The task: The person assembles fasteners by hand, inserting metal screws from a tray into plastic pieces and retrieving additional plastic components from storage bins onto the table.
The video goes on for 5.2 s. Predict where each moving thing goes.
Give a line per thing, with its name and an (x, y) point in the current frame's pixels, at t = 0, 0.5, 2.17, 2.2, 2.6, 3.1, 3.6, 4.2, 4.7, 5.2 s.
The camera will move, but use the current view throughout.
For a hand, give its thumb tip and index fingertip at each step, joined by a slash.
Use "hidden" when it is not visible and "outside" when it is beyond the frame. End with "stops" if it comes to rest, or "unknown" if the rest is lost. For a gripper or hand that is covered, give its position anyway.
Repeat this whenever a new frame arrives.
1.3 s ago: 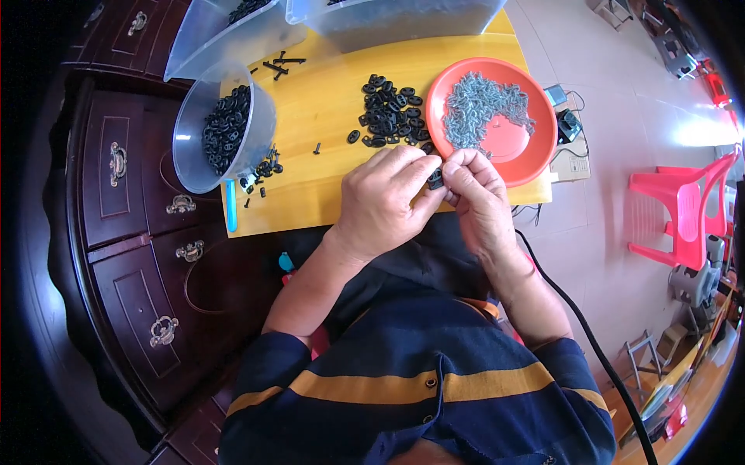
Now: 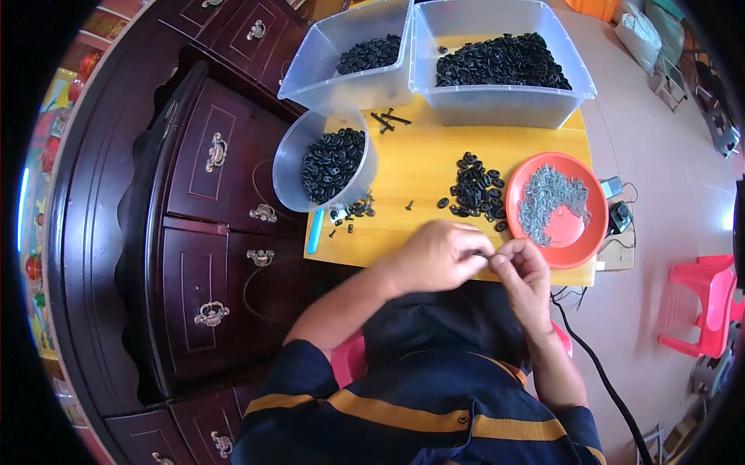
black oval plastic piece: hidden hidden (479, 256) (474, 261) (453, 285) (463, 278) (484, 262) (495, 252) (493, 254) (513, 241)
left hand: (482, 259)/(488, 255) (443, 189)/(453, 175) (504, 227)/(508, 222) (510, 222)/(513, 216) (557, 210)/(555, 206) (554, 218)/(557, 208) (489, 213)/(493, 211) (480, 250)/(489, 235) (483, 249)/(492, 239) (484, 238)/(491, 218)
right hand: (498, 258)/(501, 255) (470, 280)/(472, 274) (489, 256)/(484, 246) (483, 261)/(477, 247) (464, 287)/(449, 280) (471, 278)/(454, 274) (486, 261)/(480, 259) (500, 254)/(497, 242) (498, 255)/(496, 246) (519, 242)/(519, 231)

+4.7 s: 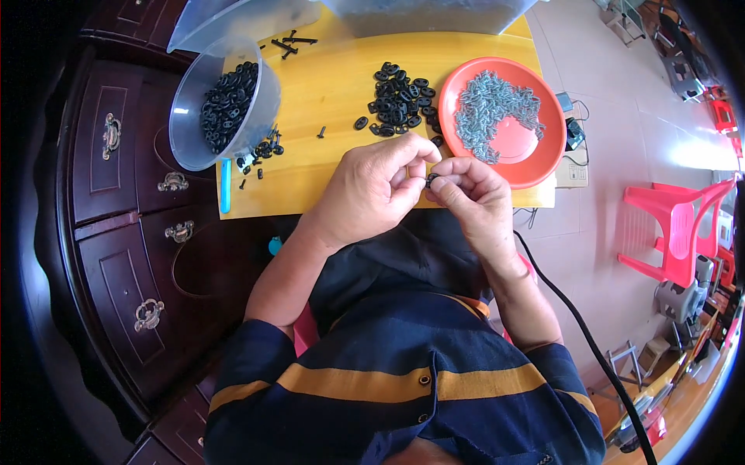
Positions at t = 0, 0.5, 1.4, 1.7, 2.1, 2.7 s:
black oval plastic piece: (432, 180) (455, 163) stops
black oval plastic cap: (438, 141) (438, 141) (419, 148) (419, 159) (425, 163) (417, 157)
left hand: (419, 176)/(428, 162) (418, 162)/(424, 137) (422, 156)/(417, 144) (420, 169)/(427, 145) (427, 177)/(430, 150) (413, 152)/(421, 151)
right hand: (438, 181)/(435, 171) (463, 163)/(461, 151) stops

